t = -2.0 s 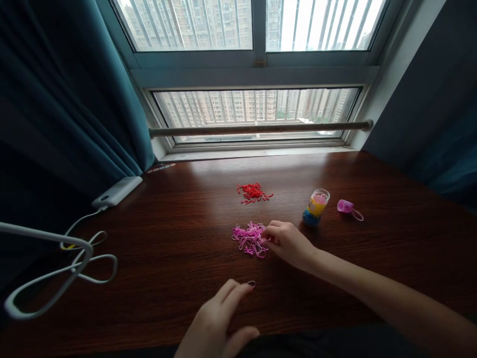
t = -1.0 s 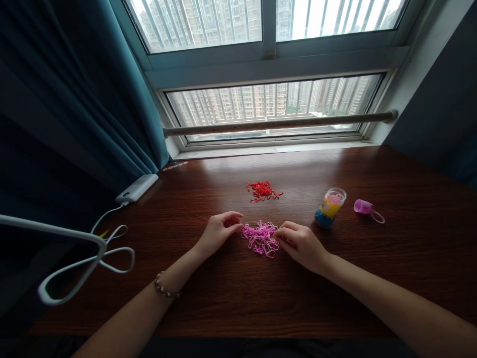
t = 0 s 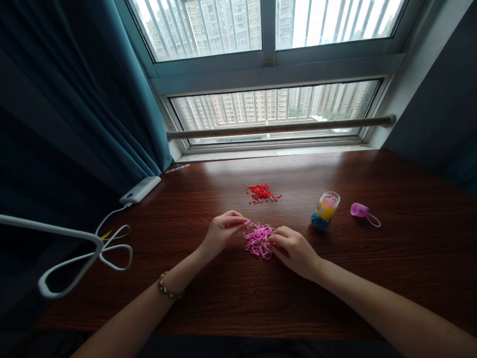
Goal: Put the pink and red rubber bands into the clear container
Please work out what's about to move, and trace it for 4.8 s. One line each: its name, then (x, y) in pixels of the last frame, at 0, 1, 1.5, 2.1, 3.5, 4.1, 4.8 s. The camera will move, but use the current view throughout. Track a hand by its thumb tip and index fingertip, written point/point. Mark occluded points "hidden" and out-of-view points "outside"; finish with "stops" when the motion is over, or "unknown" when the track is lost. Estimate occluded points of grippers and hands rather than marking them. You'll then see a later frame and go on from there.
pink rubber bands: (259, 240) (258, 237) (258, 238) (330, 187) (334, 197) (331, 198) (263, 239)
left hand: (248, 225)/(251, 223) (334, 193)/(333, 196) (331, 192)/(341, 185) (306, 210)/(308, 204) (324, 225)/(327, 210) stops
right hand: (271, 245)/(266, 245) (267, 252)/(265, 258) (266, 254)/(265, 258) (333, 190)/(329, 188) (341, 191)/(338, 189) (340, 186)/(333, 194) (340, 209)/(320, 195)

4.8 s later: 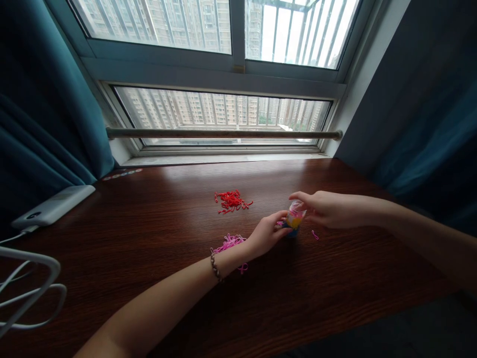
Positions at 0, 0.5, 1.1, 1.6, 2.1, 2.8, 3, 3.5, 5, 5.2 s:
pink rubber bands: (232, 245) (232, 245) (232, 245) (232, 245) (232, 245) (230, 256) (231, 254) (293, 194) (296, 206) (296, 205)
left hand: (292, 231)/(295, 216) (292, 231)/(295, 216) (277, 228)/(283, 231) (233, 243)/(236, 243) (218, 243)/(220, 239) (225, 252)/(226, 248) (223, 249)/(225, 244) (222, 248)/(225, 248) stops
right hand: (307, 216)/(289, 203) (301, 216)/(284, 200) (319, 229)/(320, 233) (299, 258)/(295, 262) (257, 244)/(253, 248) (234, 249)/(232, 252) (239, 241)/(235, 243) (296, 195)/(294, 194) (301, 199)/(295, 202) (302, 198)/(295, 202)

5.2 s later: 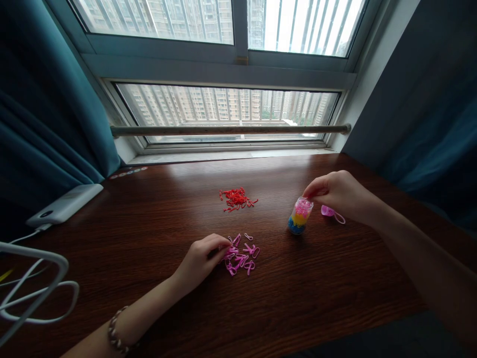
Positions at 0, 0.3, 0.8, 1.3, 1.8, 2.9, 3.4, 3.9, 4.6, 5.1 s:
pink rubber bands: (304, 204) (241, 255) (241, 255) (241, 256) (245, 256) (308, 207) (305, 208) (302, 207) (247, 255) (247, 255)
left hand: (228, 249)/(233, 250) (230, 249)/(233, 250) (226, 251)/(223, 243) (235, 272)/(233, 257) (236, 260)/(234, 265) (314, 201)/(317, 205) (309, 205)/(309, 207) (306, 202)/(310, 198) (307, 212)/(308, 210) (310, 216)/(309, 212)
right hand: (312, 197)/(303, 200) (313, 209)/(298, 192) (306, 216)/(289, 194) (306, 213)/(294, 197) (321, 223)/(313, 213) (272, 269)/(269, 268) (293, 218)/(304, 200) (293, 219)/(298, 214) stops

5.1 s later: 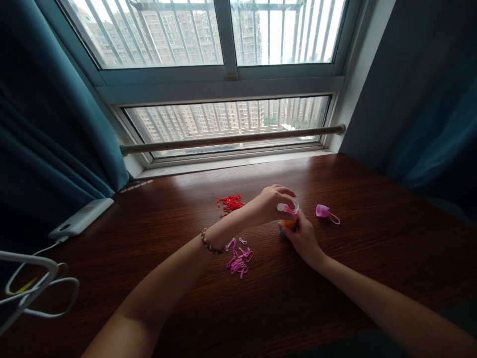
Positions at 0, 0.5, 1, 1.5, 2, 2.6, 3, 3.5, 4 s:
pink rubber bands: (239, 259) (239, 259) (239, 259) (239, 259) (234, 258) (236, 253) (276, 202) (286, 209) (287, 208)
left hand: (296, 218)/(295, 214) (293, 212)/(298, 211) (266, 211)/(268, 210) (227, 276)/(231, 239) (232, 271)/(235, 261) (230, 262)/(233, 255) (229, 261)/(232, 258) stops
right hand: (283, 222)/(288, 217) (281, 223)/(287, 216) (280, 225)/(286, 214) (263, 273)/(255, 255) (237, 267)/(234, 261) (238, 254)/(237, 257) (278, 204)/(279, 204) (273, 201)/(287, 198) (289, 205)/(289, 203)

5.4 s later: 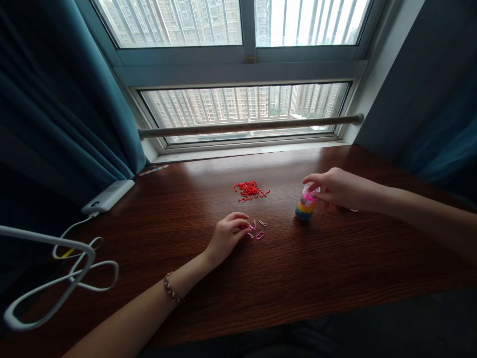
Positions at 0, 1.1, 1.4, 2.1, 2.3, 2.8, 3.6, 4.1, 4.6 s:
pink rubber bands: (256, 230) (254, 230) (257, 226) (258, 226) (256, 222) (262, 219) (264, 218) (310, 190) (310, 192)
left hand: (250, 229)/(252, 229) (249, 233)/(248, 237) (252, 225)/(251, 228) (258, 226)/(254, 227) (255, 222)/(250, 225) (263, 221)/(264, 222) (263, 218)/(260, 219) (258, 213)/(256, 214) (261, 216)/(259, 217)
right hand: (313, 195)/(302, 187) (260, 234)/(260, 218) (260, 233)/(258, 224) (266, 226)/(266, 227) (267, 221)/(265, 223) (263, 221)/(262, 218) (267, 221)/(263, 224) (316, 185)/(311, 186) (316, 186)/(308, 186)

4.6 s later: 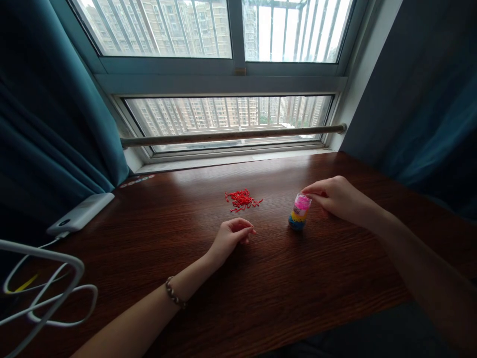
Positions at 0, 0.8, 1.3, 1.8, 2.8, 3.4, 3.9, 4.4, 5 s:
pink rubber bands: (303, 202) (309, 202) (318, 194) stops
red rubber bands: (242, 200) (242, 200) (242, 200) (242, 200) (249, 230) (252, 239) (246, 246) (243, 248) (248, 246)
clear plastic container: (300, 212) (306, 209) (315, 201) stops
left hand: (254, 228)/(252, 229) (255, 229)/(254, 230) (255, 229)/(254, 231) (250, 224)/(250, 226) (245, 227)/(252, 217) (246, 240)/(255, 235) (233, 225)/(237, 223) (236, 230)/(239, 232) (237, 229)/(239, 232)
right hand: (308, 196)/(301, 195) (311, 204)/(296, 188) (319, 196)/(309, 183) (313, 188)/(308, 180) (254, 227)/(245, 229) (262, 231)/(255, 235) (260, 235)/(252, 234) (256, 255)/(246, 253) (261, 234)/(260, 227)

